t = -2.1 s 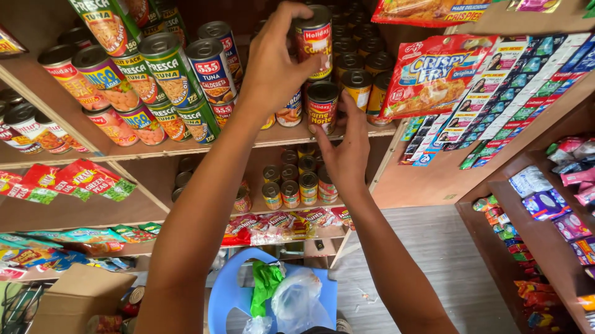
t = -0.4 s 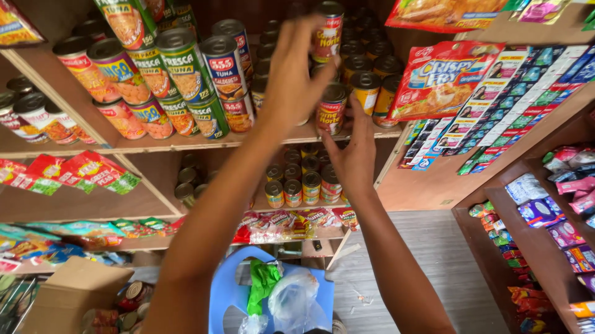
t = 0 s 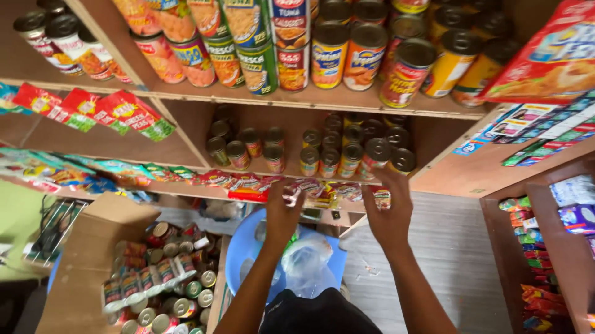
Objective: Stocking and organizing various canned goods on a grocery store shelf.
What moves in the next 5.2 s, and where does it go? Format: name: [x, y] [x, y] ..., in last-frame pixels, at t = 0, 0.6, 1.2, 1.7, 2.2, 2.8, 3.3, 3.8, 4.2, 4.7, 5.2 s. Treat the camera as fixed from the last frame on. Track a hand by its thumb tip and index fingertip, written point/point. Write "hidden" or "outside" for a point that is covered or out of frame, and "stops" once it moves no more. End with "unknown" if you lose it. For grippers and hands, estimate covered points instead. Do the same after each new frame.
red Holiday corned beef can: [274, 159] [274, 160] [290, 180] [326, 191] [345, 192] outside outside [423, 1] [423, 1] [423, 1] [412, 18]
left hand: [304, 195]/[294, 181] [281, 170]/[260, 151] [301, 191]/[284, 170] [329, 202]/[309, 163] [349, 210]/[330, 167] [436, 19]/outside [423, 17]/outside [346, 102]/[335, 79] [256, 166]/[252, 158] [411, 50]/[406, 15] outside
right hand: [363, 185]/[373, 172] [333, 239]/[335, 227] [334, 238]/[334, 226] [343, 226]/[358, 190] [350, 223]/[361, 190] [388, 204]/[400, 181] [385, 205]/[391, 185] [384, 209]/[387, 195] [375, 204]/[376, 194] [391, 109]/[446, 72] [388, 102]/[436, 67]

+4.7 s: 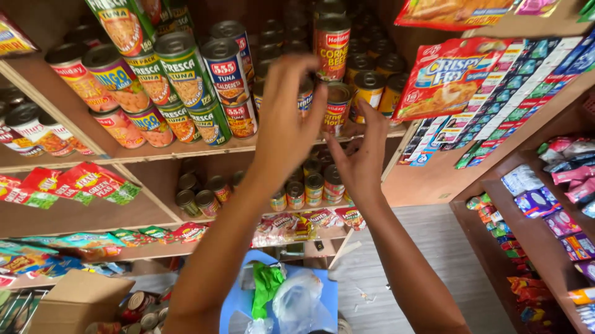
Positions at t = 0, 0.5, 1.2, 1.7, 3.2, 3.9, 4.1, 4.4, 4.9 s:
red Holiday corned beef can: [331, 48] [329, 63] [321, 49] [317, 37] [322, 39] [319, 34] [320, 35] [319, 28] [319, 25]
left hand: [324, 90]/[311, 66] [353, 37]/outside [330, 10]/outside outside [334, 9]/outside [330, 11]/outside [330, 10]/outside outside outside
right hand: [328, 136]/[361, 101] [326, 131]/[355, 98] [325, 134]/[349, 102] stops

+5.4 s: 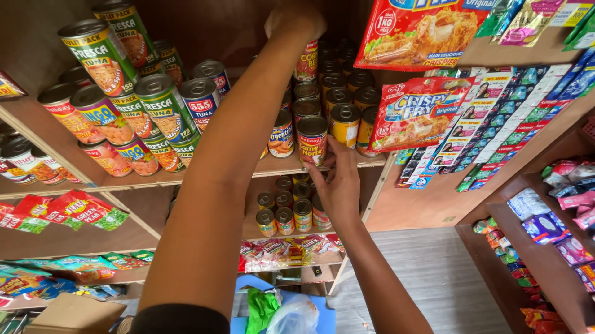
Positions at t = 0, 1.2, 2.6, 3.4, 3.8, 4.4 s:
Holiday Carne Norte can: hidden [186, 232] [309, 55] [309, 66] [306, 71] [304, 66]
left hand: [323, 24]/[309, 17] [219, 241]/[205, 226] [318, 67]/[298, 25] [315, 73]/[306, 37] [329, 118]/[305, 91] [307, 69]/[288, 37]
right hand: [307, 165]/[328, 135] [276, 239]/[282, 220] [318, 198]/[336, 172] [318, 199]/[331, 176] [322, 176]/[337, 155] [313, 162]/[334, 137]

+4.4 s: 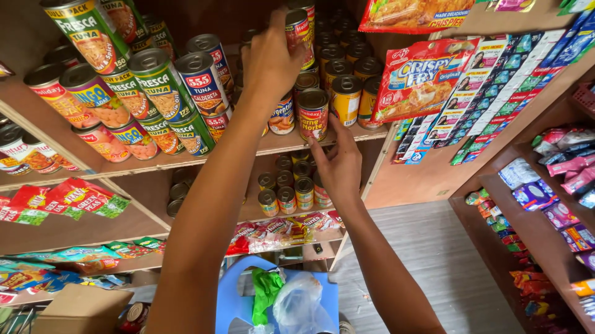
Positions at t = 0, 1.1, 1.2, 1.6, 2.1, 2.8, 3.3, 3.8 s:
Holiday Carne Norte can: [298, 39] [318, 55] [345, 119] [363, 150] [366, 161] [358, 165] [365, 170] [370, 172]
red and yellow labeled can: hidden hidden hidden hidden hidden [303, 78] [301, 84] [304, 26]
left hand: [302, 42]/[280, 7] [332, 74]/[299, 34] [353, 129]/[324, 84] [319, 63]/[295, 28] [318, 69]/[301, 42] [271, 84]/[283, 55] [292, 85]/[308, 74] [310, 25]/outside
right hand: [312, 141]/[332, 114] [330, 155]/[359, 127] [329, 159]/[375, 120] [341, 164]/[381, 129] [342, 177]/[382, 141] [332, 178]/[363, 147] [337, 183]/[366, 151] [342, 183]/[373, 152]

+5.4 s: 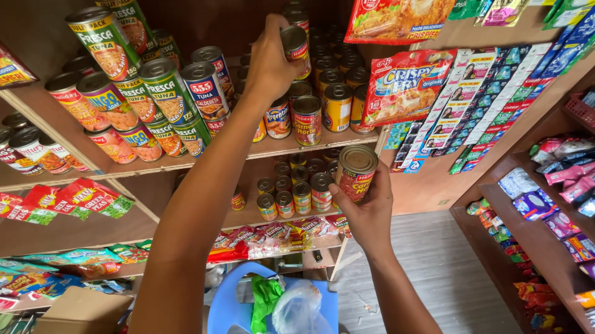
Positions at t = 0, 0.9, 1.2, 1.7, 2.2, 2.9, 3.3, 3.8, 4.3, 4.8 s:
Holiday Carne Norte can: [355, 173] [354, 175] [338, 170] [303, 167] [335, 170] [306, 46] [300, 53] stops
red and yellow labeled can: [296, 52] [298, 76] [301, 76] [301, 76] [301, 76] hidden hidden hidden hidden hidden
left hand: [306, 65]/[285, 28] [295, 78]/[287, 77] [306, 89]/[282, 78] [323, 93]/[300, 69] [321, 133]/[309, 102] [308, 155]/[293, 125] [286, 192]/[273, 169] [279, 203]/[268, 182] [278, 208]/[267, 185] [279, 209]/[267, 187]
right hand: [332, 186]/[357, 157] [332, 188]/[356, 159] [318, 181]/[344, 149] [290, 179]/[308, 148] [314, 181]/[344, 152] [288, 58]/[306, 34] [289, 59]/[305, 42] [286, 61]/[311, 35] [286, 60]/[313, 42] [288, 59]/[312, 37]

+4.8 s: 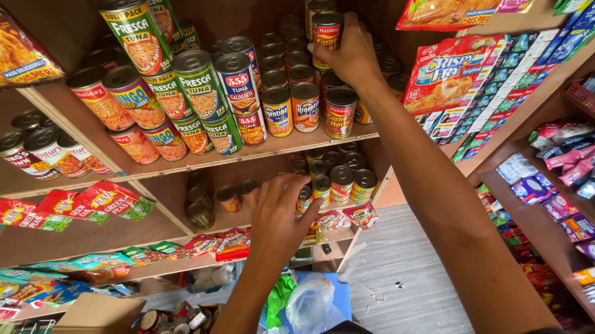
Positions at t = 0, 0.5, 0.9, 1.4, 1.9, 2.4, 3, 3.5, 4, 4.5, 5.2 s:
red Holiday corned beef can: [229, 199] [229, 199] [229, 199] [229, 199] [229, 199] [229, 199] [227, 199] [320, 191] [344, 41] [337, 58] [332, 55]
left hand: [319, 201]/[307, 179] [313, 166]/[313, 147] [330, 87]/[335, 77] [324, 81]/[323, 85] [319, 90]/[322, 82] [265, 208]/[258, 193] [236, 208]/[228, 191] [327, 214]/[309, 183] [340, 57]/[328, 12] [335, 64]/[324, 32] [329, 67]/[320, 30]
right hand: [312, 49]/[336, 24] [330, 138]/[358, 106] [324, 133]/[354, 95] [331, 133]/[364, 96] [332, 137]/[365, 102] [320, 234]/[324, 214] [307, 247]/[308, 229] [318, 224]/[321, 188] [365, 182]/[380, 148] [358, 183]/[364, 161] [347, 137]/[361, 110]

